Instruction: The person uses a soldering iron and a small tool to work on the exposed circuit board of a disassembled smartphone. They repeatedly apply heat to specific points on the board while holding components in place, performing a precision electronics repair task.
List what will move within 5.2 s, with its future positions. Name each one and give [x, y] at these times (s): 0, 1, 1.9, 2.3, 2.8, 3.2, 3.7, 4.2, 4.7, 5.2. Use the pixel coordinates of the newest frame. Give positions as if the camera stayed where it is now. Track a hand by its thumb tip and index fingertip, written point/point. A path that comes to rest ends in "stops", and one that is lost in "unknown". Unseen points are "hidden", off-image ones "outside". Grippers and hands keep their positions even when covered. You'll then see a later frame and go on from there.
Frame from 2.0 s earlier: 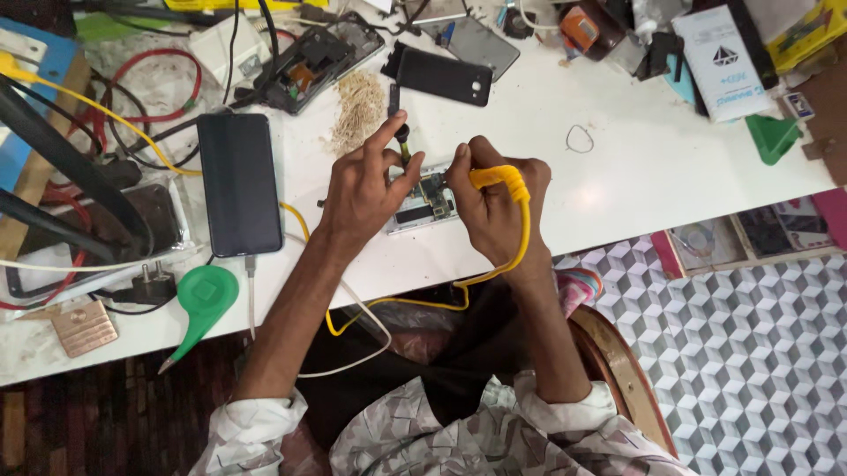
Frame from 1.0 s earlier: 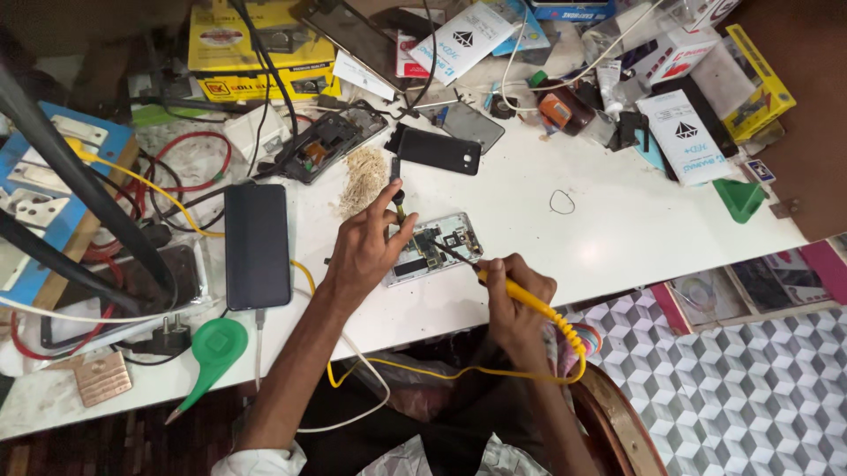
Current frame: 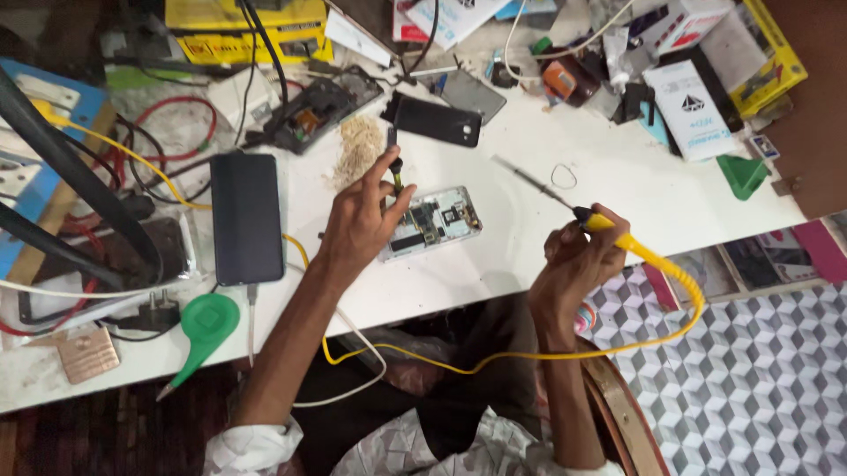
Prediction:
yellow soldering iron: [606, 227] [547, 248] [547, 251] [546, 251] [547, 252] [548, 252] [547, 252] [547, 254] [544, 242] [539, 243]
right hand: [624, 226]/[597, 215] [555, 229]/[538, 244] [556, 232]/[536, 247] [557, 233]/[536, 248] [559, 234]/[541, 248] [560, 233]/[539, 248] [557, 234]/[538, 250] [559, 237]/[539, 250] [555, 224]/[536, 241] [550, 224]/[532, 239]

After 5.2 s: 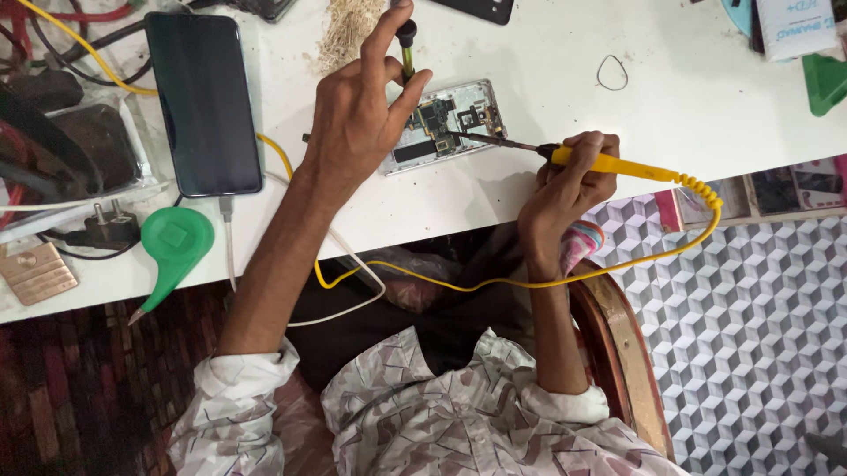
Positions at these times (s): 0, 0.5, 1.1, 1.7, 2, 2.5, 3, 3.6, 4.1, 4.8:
yellow soldering iron: [582, 160] [580, 163] [587, 167] [583, 172] [584, 185] [584, 187] [582, 179] [572, 176] stops
green and black screwdriver: [408, 58] [404, 58] [424, 71] [413, 62] [404, 58] [393, 51] [397, 62] [396, 58] [394, 59] [418, 65]
left hand: [421, 78]/[394, 12] [422, 70]/[392, 8] [438, 85]/[425, 10] [433, 85]/[413, 7] [419, 81]/[396, 3] [410, 83]/[378, 0] [414, 82]/[385, 5] [413, 79]/[382, 3] [411, 84]/[380, 9] [434, 91]/[415, 21]
right hand: [603, 136]/[573, 154] [601, 135]/[571, 152] [602, 143]/[575, 156] [596, 152]/[573, 165] [601, 168]/[575, 176] [601, 170]/[578, 178] [600, 155]/[575, 167] [587, 154]/[567, 170] [580, 161]/[562, 176] [581, 157]/[560, 168]

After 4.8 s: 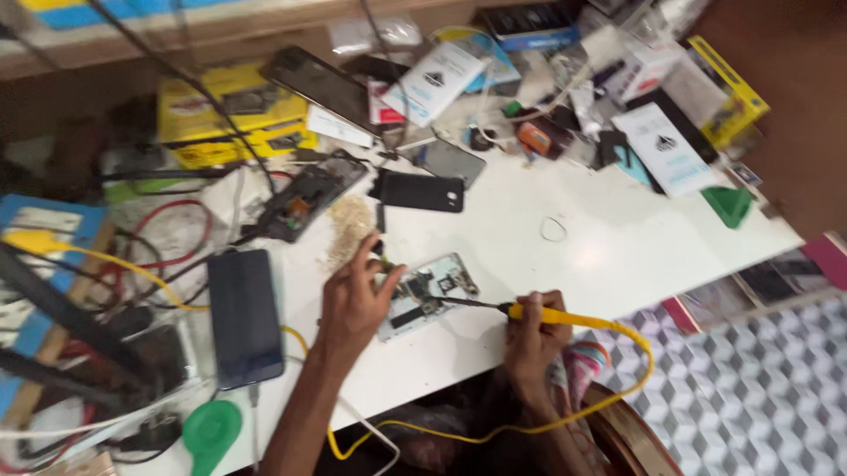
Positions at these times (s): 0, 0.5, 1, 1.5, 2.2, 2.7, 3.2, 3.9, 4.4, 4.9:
yellow soldering iron: [532, 313] [516, 318] [539, 297] [527, 291] [524, 286] [529, 284] [529, 283] [531, 286] [531, 284] [521, 291]
green and black screwdriver: [384, 260] [371, 260] [367, 273] [368, 265] [364, 258] [367, 259] [374, 255] [376, 260] [377, 256] [366, 261]
left hand: [401, 274]/[374, 236] [382, 268]/[353, 229] [385, 280]/[358, 238] [385, 271]/[355, 232] [384, 267]/[352, 229] [386, 269]/[356, 229] [390, 265]/[364, 226] [390, 265]/[365, 226] [392, 266]/[369, 227] [381, 272]/[356, 233]
right hand: [536, 297]/[524, 310] [518, 292]/[507, 305] [542, 276]/[536, 296] [530, 269]/[514, 285] [529, 267]/[512, 283] [532, 266]/[514, 279] [532, 267]/[516, 279] [535, 265]/[519, 279] [535, 267]/[518, 280] [524, 274]/[507, 284]

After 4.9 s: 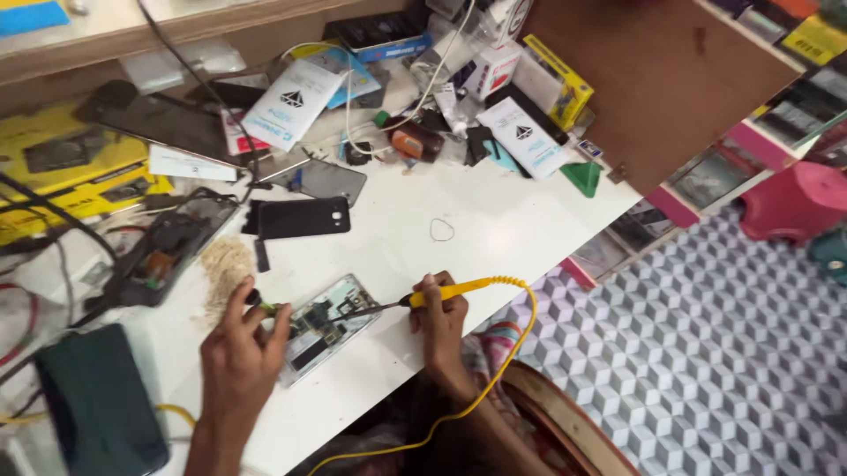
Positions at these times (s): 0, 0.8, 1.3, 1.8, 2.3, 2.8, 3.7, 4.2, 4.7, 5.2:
yellow soldering iron: [431, 296] [438, 297] [439, 301] [431, 303] [432, 305] stops
green and black screwdriver: [267, 308] [278, 309] [280, 318] [279, 327] [272, 323] [266, 321] [273, 322] [270, 322] [261, 321] [263, 322]
left hand: [287, 315]/[248, 283] [295, 309]/[258, 275] [297, 317]/[264, 284] [299, 325]/[257, 295] [293, 323]/[248, 291] [288, 322]/[242, 292] [292, 323]/[247, 292] [290, 326]/[245, 296] [286, 324]/[234, 292] [288, 325]/[236, 293]
right hand: [430, 280]/[418, 294] [437, 277]/[428, 295] [437, 279]/[432, 298] [427, 282]/[425, 302] [430, 286]/[425, 305] stops

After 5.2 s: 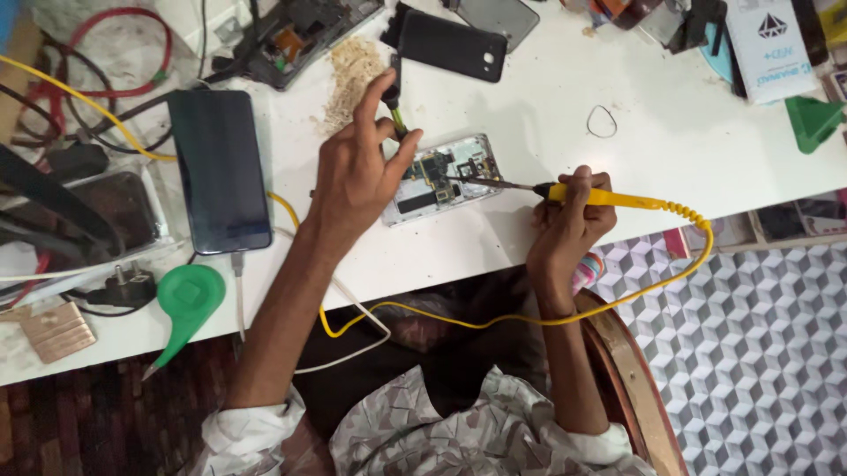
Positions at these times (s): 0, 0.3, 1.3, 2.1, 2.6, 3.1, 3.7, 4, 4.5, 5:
yellow soldering iron: [577, 196] [575, 202] [574, 197] [573, 195] [579, 201] [580, 202] [562, 195] [592, 216] [598, 201] [609, 191]
green and black screwdriver: [398, 122] [399, 126] [398, 123] [396, 117] [395, 120] [400, 118] [367, 138] [405, 124] [411, 129] [400, 123]
left hand: [418, 136]/[386, 69] [417, 140]/[386, 77] [418, 137]/[386, 73] [417, 134]/[382, 70] [414, 135]/[379, 70] [419, 135]/[385, 71] [390, 152]/[342, 87] [425, 149]/[393, 78] [426, 139]/[398, 71] [416, 138]/[387, 75]
right hand: [590, 171]/[567, 192] [587, 178]/[567, 198] [587, 173]/[563, 190] [587, 170]/[563, 187] [594, 178]/[570, 194] [593, 183]/[571, 198] [570, 173]/[552, 185] [605, 196]/[583, 211] [603, 194]/[592, 177] [623, 172]/[594, 187]

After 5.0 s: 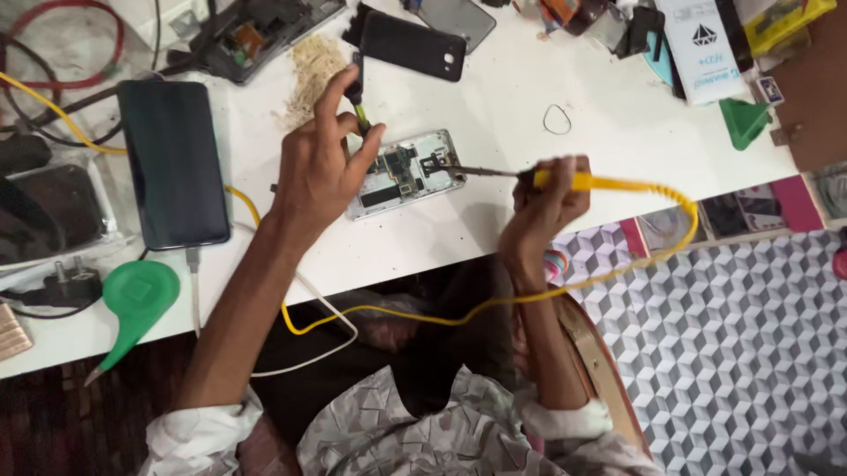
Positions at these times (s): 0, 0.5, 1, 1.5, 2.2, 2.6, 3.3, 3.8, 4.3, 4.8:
yellow soldering iron: [561, 180] [537, 174] [530, 176] stops
right hand: [572, 161]/[548, 177] [547, 154]/[519, 167] [539, 152]/[513, 169] [546, 154]/[518, 165] [539, 149]/[510, 164] [543, 149]/[511, 166] [544, 152]/[514, 170] [547, 151]/[516, 167] [544, 154]/[515, 173] [537, 151]/[514, 174]

